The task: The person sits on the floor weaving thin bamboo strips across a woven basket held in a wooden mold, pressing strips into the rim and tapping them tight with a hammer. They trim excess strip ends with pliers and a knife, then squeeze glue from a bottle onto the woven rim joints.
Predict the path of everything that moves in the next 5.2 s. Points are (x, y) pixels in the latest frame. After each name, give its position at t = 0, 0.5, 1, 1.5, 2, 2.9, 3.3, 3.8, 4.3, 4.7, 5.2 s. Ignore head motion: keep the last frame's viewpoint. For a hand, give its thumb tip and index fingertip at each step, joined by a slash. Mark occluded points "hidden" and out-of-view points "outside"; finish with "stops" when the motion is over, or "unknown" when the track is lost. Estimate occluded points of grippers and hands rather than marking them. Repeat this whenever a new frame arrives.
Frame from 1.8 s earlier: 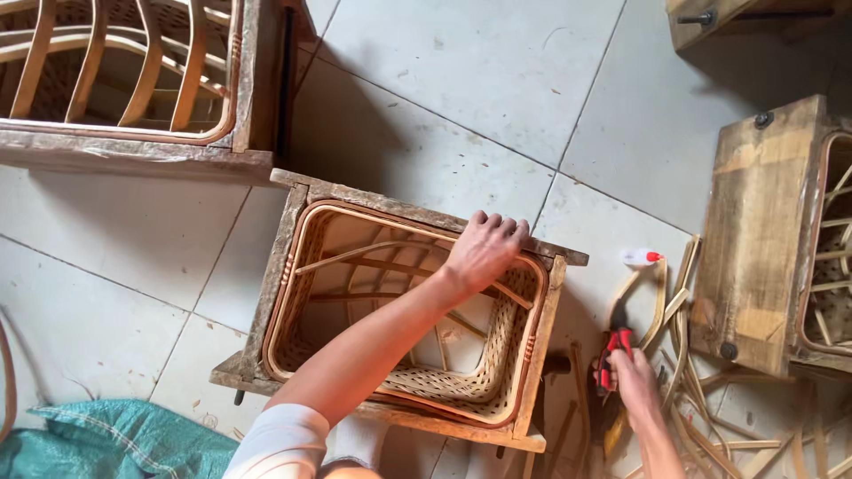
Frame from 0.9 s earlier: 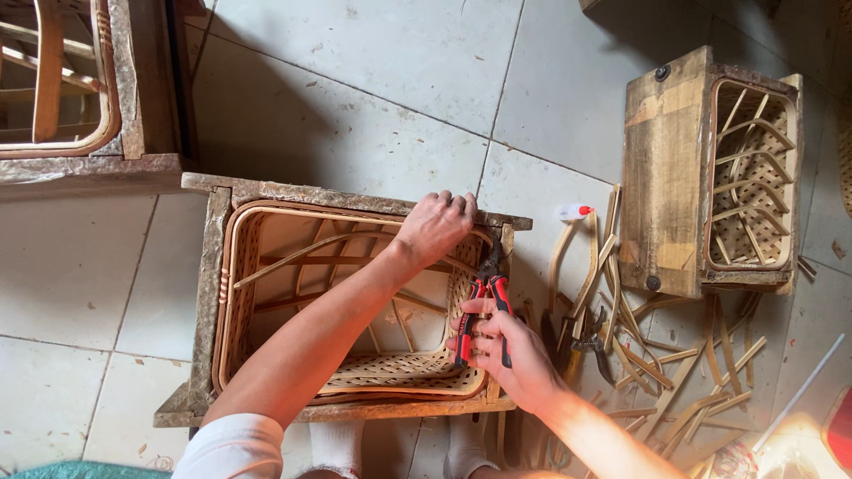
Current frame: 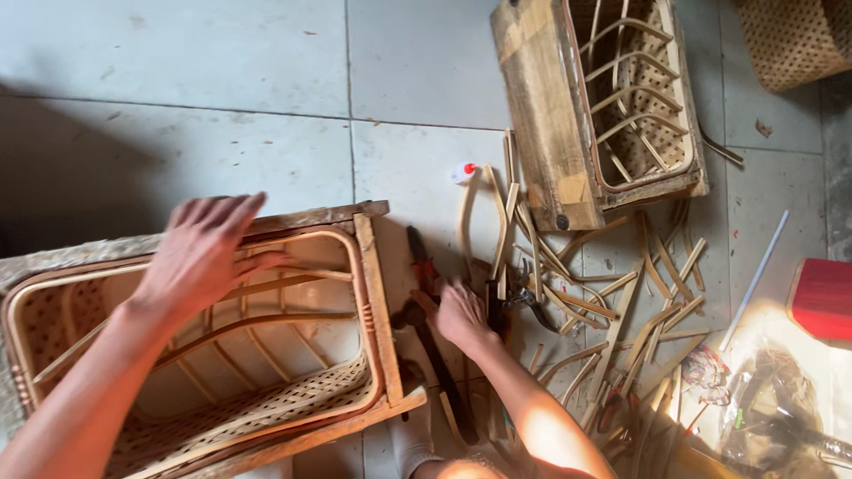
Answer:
bent bamboo strip: hidden (513, 220) (508, 216) (503, 208) (467, 163) (187, 268) (185, 287) (192, 269) (210, 274) (216, 277) (204, 297)
right hand: (426, 292)/(443, 289) (532, 258)/(538, 255) (503, 186)/(521, 167) (504, 170)/(510, 168) (409, 98)/(394, 43) (54, 310)/(6, 294) (64, 350)/(26, 342) (100, 324)/(72, 319) (119, 332)/(99, 330) (137, 336)/(107, 316) (518, 162)/(524, 164)

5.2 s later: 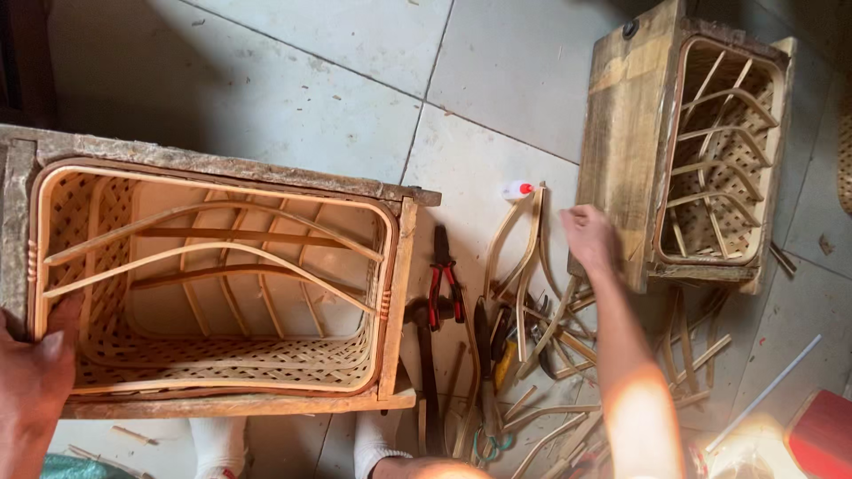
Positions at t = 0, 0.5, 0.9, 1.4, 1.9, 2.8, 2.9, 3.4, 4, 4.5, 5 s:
wooden-handled knife: (486, 370) (486, 370) (486, 370) (486, 370) (486, 370) (486, 370) (486, 370) (486, 370) (526, 336) (140, 183) (213, 121)
bent bamboo strip: (566, 303) (625, 226) (223, 246) (250, 233) (252, 246) (227, 268) stops
left hand: (79, 301)/(46, 328) (82, 334)/(34, 320) (83, 318)/(23, 307) (82, 311)/(10, 293) (85, 314)/(43, 276) (70, 328)/(14, 297) (88, 296)/(39, 258) (269, 219)/(228, 164) (201, 209)/(192, 178) (216, 191)/(194, 176) (223, 197)/(185, 155)
right hand: (561, 208)/(566, 212) (603, 155)/(617, 134) (43, 265)/outside (93, 262)/(71, 237) (114, 286)/(100, 270) (391, 244)/(386, 224) (493, 241)/(497, 221) (509, 334)/(512, 329) (519, 353)/(533, 341) (311, 214)/(304, 184) (275, 162)/(291, 164)

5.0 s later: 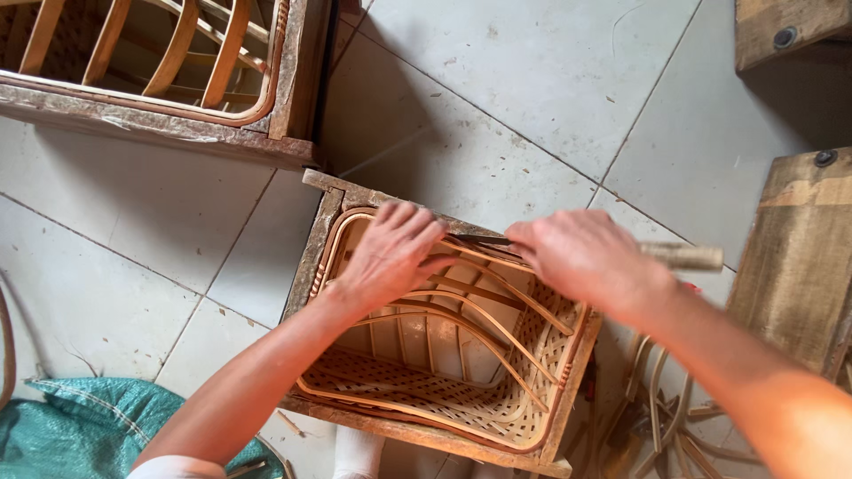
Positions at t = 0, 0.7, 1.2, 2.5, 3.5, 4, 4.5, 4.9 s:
wooden-handled knife: (586, 250) (634, 290) (659, 432) (656, 455) hidden hidden hidden hidden
left hand: (454, 259)/(437, 220) (438, 253)/(403, 207) (540, 287)/(506, 229) (355, 386)/(328, 343) (389, 443)/(395, 393) (302, 414)/(301, 437) (278, 400)/(274, 422) (322, 387)/(324, 404)
right hand: (520, 246)/(522, 246) (641, 323)/(640, 302) (646, 451)/(645, 440) (639, 464)/(666, 445) (437, 454)/(439, 403) (518, 418)/(518, 387) (583, 411)/(603, 398) (578, 354)/(587, 350)

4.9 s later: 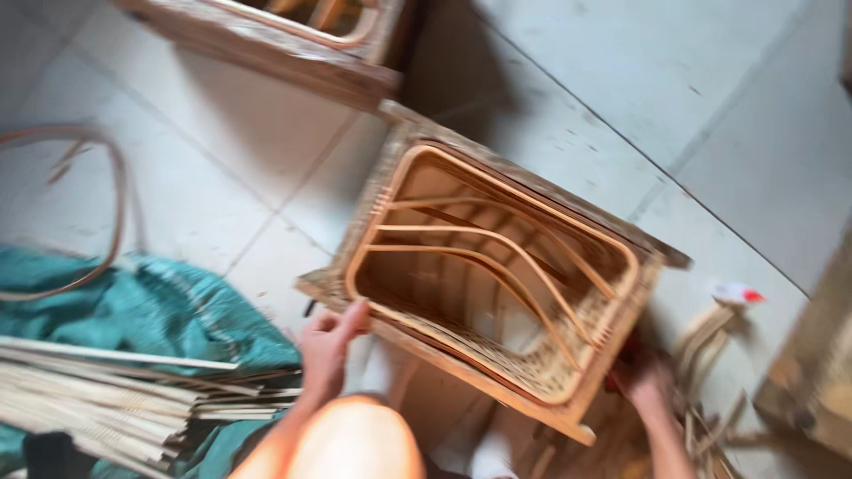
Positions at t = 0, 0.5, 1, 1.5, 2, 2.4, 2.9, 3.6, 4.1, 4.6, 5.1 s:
red-handled pliers: (626, 366) (673, 328) (385, 283) (357, 283) (355, 284) (353, 268) (362, 279) (402, 222) (386, 220) (505, 269) (659, 390)
left hand: (358, 309)/(356, 327) (378, 310)/(364, 329) (384, 309)/(375, 327) (384, 312)/(374, 332) (382, 313)/(376, 332) (367, 298)/(365, 323) (360, 303)/(349, 331) (361, 246)/(332, 188) (358, 248)/(339, 192) (364, 265)/(339, 227) (428, 383)/(440, 327)
right hand: (611, 349)/(621, 348) (653, 359)/(669, 334) (445, 312)/(432, 289) (422, 320)/(423, 287) (419, 322)/(421, 292) (414, 307)/(427, 304) (421, 314)/(434, 309) (458, 260)/(465, 256) (437, 254)/(441, 229) (536, 304)/(541, 291) (640, 402)/(656, 421)

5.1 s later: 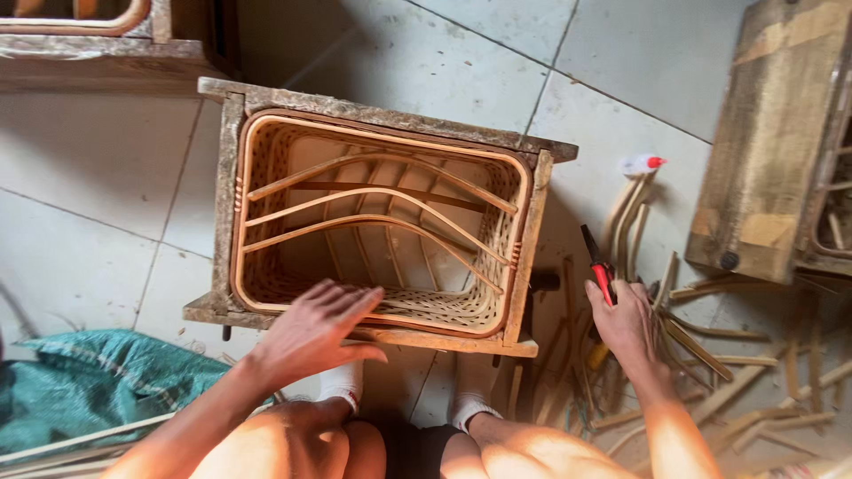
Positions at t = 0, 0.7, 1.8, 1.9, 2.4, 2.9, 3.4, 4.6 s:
red-handled pliers: (599, 270) (557, 242) stops
bent bamboo strip: (626, 226) (626, 226) (524, 246) (517, 246) (513, 248) (517, 248) (501, 243) (501, 250)
left hand: (376, 345)/(369, 288) (385, 355)/(393, 314) (413, 349)/(423, 321) (413, 349)/(423, 321) (413, 347)/(423, 322) (414, 344)/(424, 321) (472, 177)/(464, 121) (405, 170)/(431, 141)
right hand: (592, 288)/(611, 299) (580, 289)/(587, 271) (528, 197)/(537, 166) (520, 201)/(530, 171) (517, 210)/(527, 182) (522, 213)/(531, 183) (490, 197)/(499, 170) (648, 325)/(650, 321)

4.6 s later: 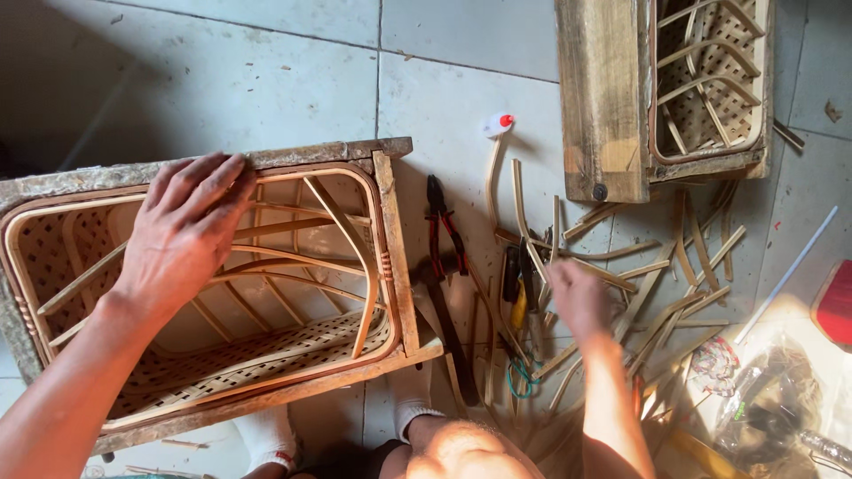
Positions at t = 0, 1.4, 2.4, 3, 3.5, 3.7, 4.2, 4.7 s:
wooden-handled knife: (532, 306) (395, 114) (315, 108) (562, 168) (567, 292) stops
bent bamboo strip: (490, 186) (490, 186) (490, 186) (490, 186) (490, 186) (495, 185) (533, 215) (349, 261)
left hand: (242, 205)/(254, 168) (271, 179)/(236, 158) (286, 182)/(239, 148) (280, 184)/(235, 157) (265, 335)/(238, 288) (268, 411)/(249, 346) (297, 394)/(279, 363) (310, 392)/(293, 362)
right hand: (549, 266)/(552, 261) (360, 134)/(355, 132) (337, 121)/(357, 121) (613, 204)/(607, 191) (529, 196)/(533, 198) (486, 144)/(500, 148) (534, 160)/(533, 138) (331, 212)/(328, 175)

